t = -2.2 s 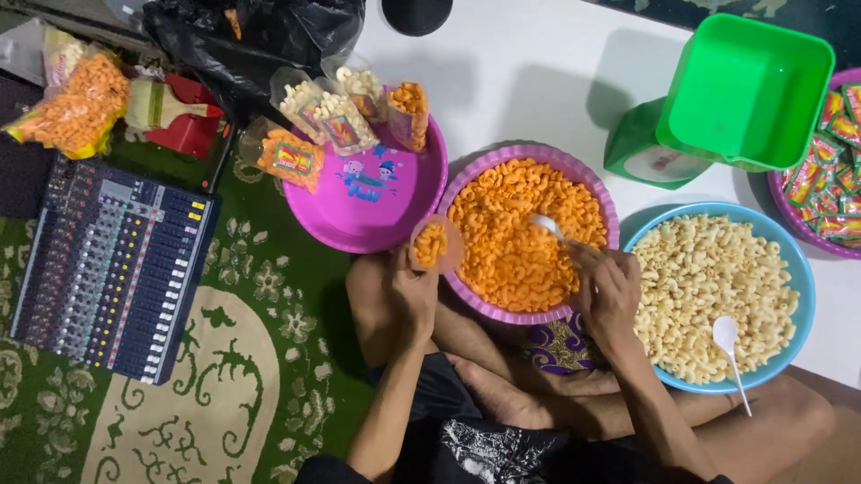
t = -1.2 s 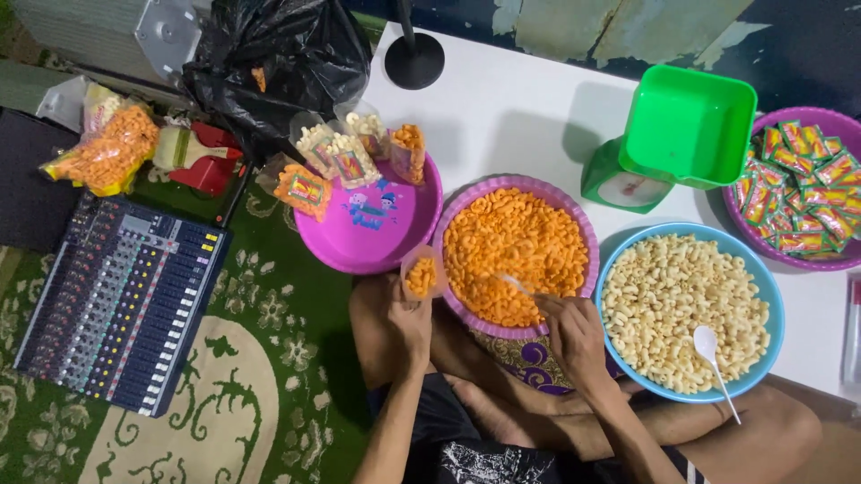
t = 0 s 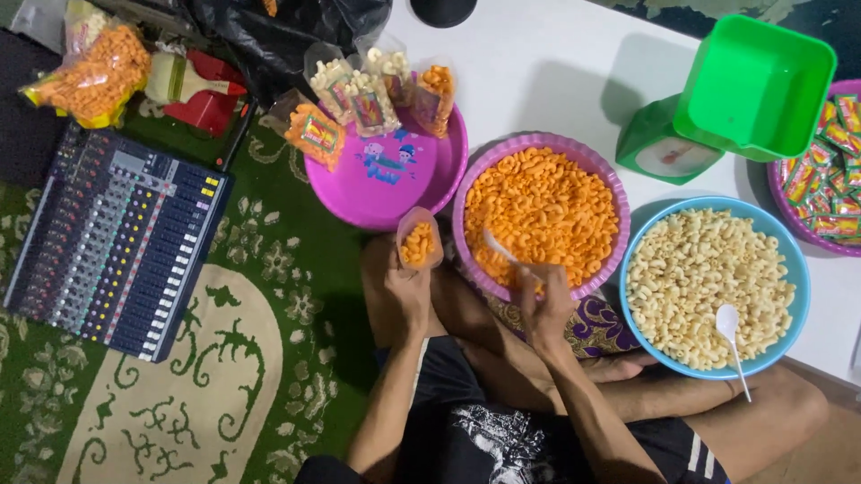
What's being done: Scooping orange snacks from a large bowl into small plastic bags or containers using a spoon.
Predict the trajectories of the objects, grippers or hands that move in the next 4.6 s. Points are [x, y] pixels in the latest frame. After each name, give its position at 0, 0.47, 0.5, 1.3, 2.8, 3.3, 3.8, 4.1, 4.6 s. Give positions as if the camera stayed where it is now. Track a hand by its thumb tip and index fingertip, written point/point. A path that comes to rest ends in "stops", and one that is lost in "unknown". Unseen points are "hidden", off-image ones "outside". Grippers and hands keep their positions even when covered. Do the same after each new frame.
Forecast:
small clear plastic bag of orange snacks: [418, 242] [424, 241] [425, 241] [425, 240] [421, 238] [427, 236] [441, 247] [447, 261] [451, 273]
white plastic spoon: [511, 258] [590, 248] [591, 251] [588, 241] [549, 271] [589, 231] [592, 239] [603, 249] [604, 258]
left hand: [434, 253]/[402, 244] [441, 250]/[409, 240] [442, 249]/[409, 238] [447, 246]/[413, 236] [449, 246]/[413, 236] [456, 238]/[418, 228] [469, 245]/[440, 228] [468, 256]/[449, 240] [465, 259]/[446, 244]
right hand: [523, 266]/[521, 268] [613, 260]/[605, 260] [615, 263]/[607, 262] [613, 247]/[605, 245] [575, 273]/[570, 273] [614, 225]/[608, 228] [614, 234]/[609, 232] [629, 250]/[624, 250] [631, 256]/[623, 257]

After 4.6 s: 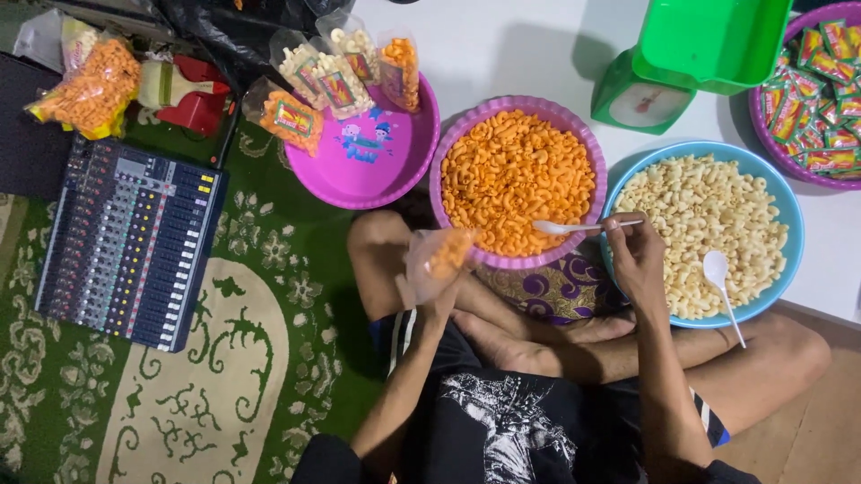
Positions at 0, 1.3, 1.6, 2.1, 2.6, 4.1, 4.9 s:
small clear plastic bag of orange snacks: [439, 259] [409, 228] [416, 230] [418, 228] [417, 228] [567, 285] [467, 243]
white plastic spoon: [584, 227] [584, 221] [585, 223] [587, 220] [586, 219] [614, 304] [653, 226]
left hand: [451, 244]/[431, 232] [422, 233]/[399, 226] [419, 229]/[401, 224] [413, 227]/[403, 220] [412, 231]/[403, 223] [565, 305]/[570, 265] [476, 257]/[466, 228]
right hand: [610, 223]/[602, 225] [609, 228]/[601, 222] [614, 229]/[605, 223] [614, 224]/[608, 221] [616, 224]/[608, 221] [646, 340]/[630, 320] [685, 245]/[689, 236]

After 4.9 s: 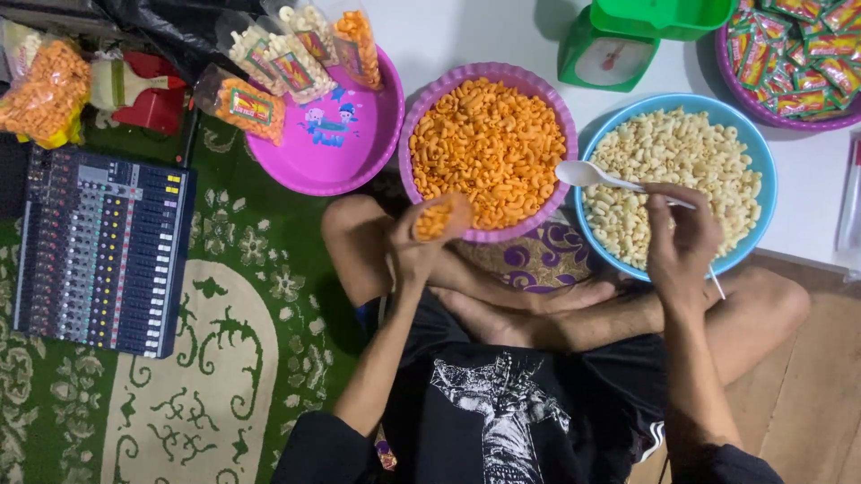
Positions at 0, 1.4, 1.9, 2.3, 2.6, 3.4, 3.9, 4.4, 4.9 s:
small clear plastic bag of orange snacks: [439, 219] [370, 220] [371, 219] [373, 220] [368, 218] [373, 220] [499, 239] [541, 244] [537, 253]
white plastic spoon: [619, 183] [555, 177] [560, 174] [549, 176] [558, 173] [558, 177] [623, 204] [600, 253] [592, 258]
left hand: [450, 232]/[435, 203] [409, 215]/[374, 199] [412, 217]/[378, 202] [415, 221]/[380, 209] [405, 223]/[369, 205] [395, 222]/[379, 206] [498, 250]/[495, 223] [544, 252]/[535, 222] [545, 264]/[537, 227]
right hand: [652, 199]/[656, 190] [585, 180]/[578, 175] [588, 177]/[583, 174] [574, 177]/[566, 173] [586, 180]/[580, 175] [590, 182]/[584, 177] [668, 213]/[667, 203] [630, 283]/[615, 263] [616, 297]/[593, 265]

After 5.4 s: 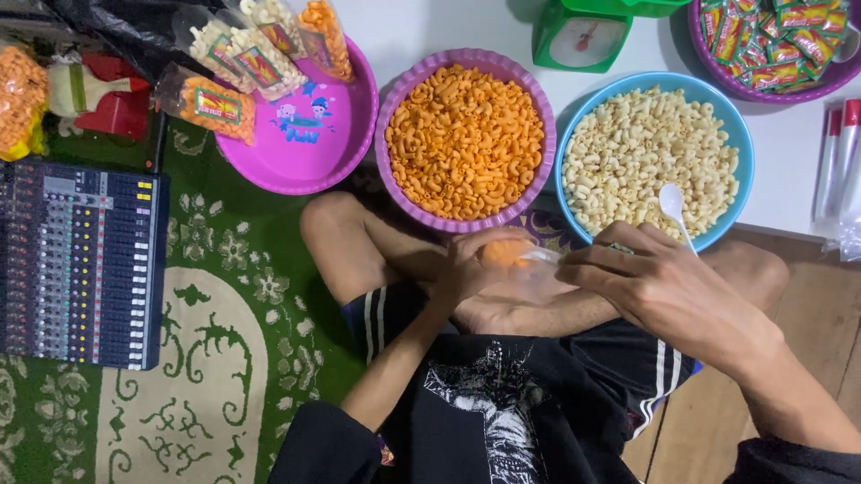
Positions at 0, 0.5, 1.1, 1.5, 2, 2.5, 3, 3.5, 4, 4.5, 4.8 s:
small clear plastic bag of orange snacks: [517, 259] [508, 257] [501, 257] [471, 236] [338, 204] [328, 214] [328, 216] [343, 217] [473, 232] [496, 239] [496, 242]
white plastic spoon: [558, 259] [545, 249] [521, 258] [558, 200] [555, 152] [546, 164] [545, 162] [547, 168] [577, 193] [546, 234] [539, 234]
left hand: [520, 260]/[522, 239] [525, 291]/[520, 238] [502, 283]/[500, 245] [474, 260]/[466, 225] [374, 213]/[345, 199] [374, 212]/[330, 211] [370, 211]/[334, 213] [372, 219]/[344, 214] [462, 252]/[456, 217] [491, 262]/[478, 222] [490, 264]/[477, 227]
right hand: [595, 300]/[570, 270] [579, 276]/[560, 255] [556, 274]/[540, 262] [607, 216]/[603, 205] [584, 160]/[578, 156] [570, 167]/[563, 163] [570, 161]/[564, 159] [578, 170]/[574, 167] [618, 193]/[618, 186] [579, 259]/[566, 245] [587, 260]/[569, 246]

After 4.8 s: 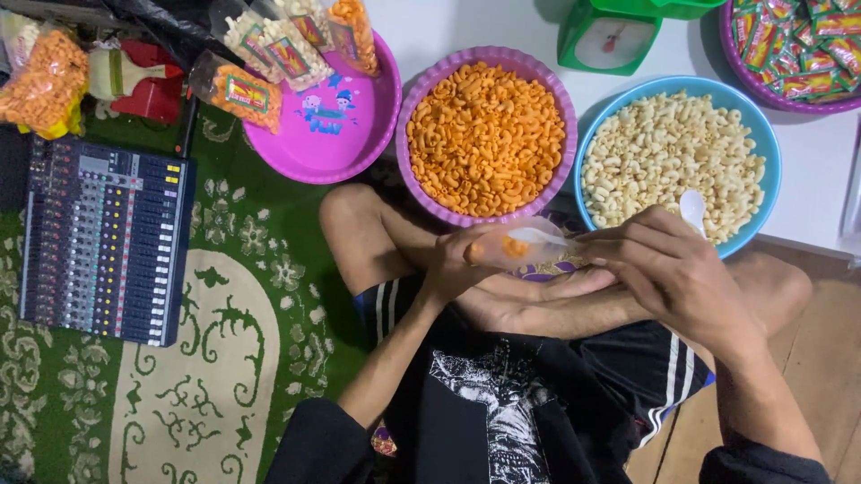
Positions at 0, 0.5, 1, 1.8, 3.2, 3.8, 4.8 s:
small clear plastic bag of orange snacks: [517, 246] [515, 250] [489, 240] [397, 207] [394, 209] [398, 207] [530, 247]
white plastic spoon: [564, 242] [561, 246] [610, 191] [565, 182] [560, 178] [571, 176] [558, 258]
left hand: [509, 268]/[499, 229] [507, 269]/[496, 232] [474, 260]/[477, 223] [430, 217]/[394, 199] [426, 222]/[392, 202] [433, 220]/[400, 199] [526, 273]/[516, 242]
right hand: [611, 272]/[594, 257] [606, 270]/[587, 255] [645, 207]/[648, 198] [590, 188]/[581, 186] [585, 181]/[580, 177] [606, 181]/[601, 175] [602, 290]/[596, 281]

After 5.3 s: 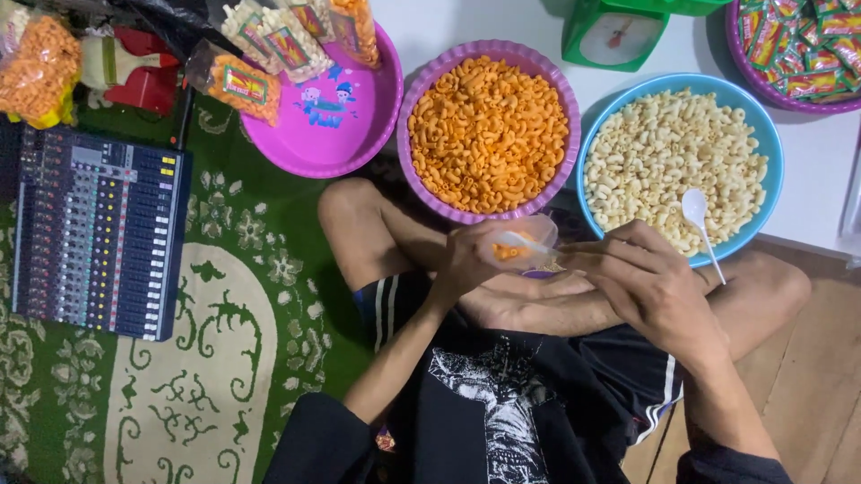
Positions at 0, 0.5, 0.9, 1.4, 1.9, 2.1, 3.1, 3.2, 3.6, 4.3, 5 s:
small clear plastic bag of orange snacks: [519, 245] [481, 233] [395, 202] [386, 199] [378, 203] [381, 204] [379, 227] [379, 227] [386, 225] [391, 214] [395, 210]
white plastic spoon: [550, 251] [600, 208] [604, 162] [560, 157] [538, 166] [570, 144] [495, 185] [494, 188] [489, 192] [553, 174] [553, 169]
left hand: [522, 264]/[513, 235] [491, 248]/[481, 216] [428, 207]/[400, 182] [424, 197]/[390, 182] [418, 194]/[378, 183] [425, 193]/[384, 183] [410, 226]/[376, 211] [420, 222]/[373, 214] [412, 228]/[383, 207] [421, 225]/[397, 191] [445, 207]/[396, 191]
right hand: [587, 279]/[574, 267] [640, 228]/[643, 221] [625, 179]/[620, 173] [593, 176]/[584, 172] [563, 193]/[550, 185] [594, 175]/[581, 169] [513, 209]/[504, 199] [514, 214]/[505, 204] [516, 216]/[507, 209] [580, 193]/[569, 189] [581, 178]/[573, 173]

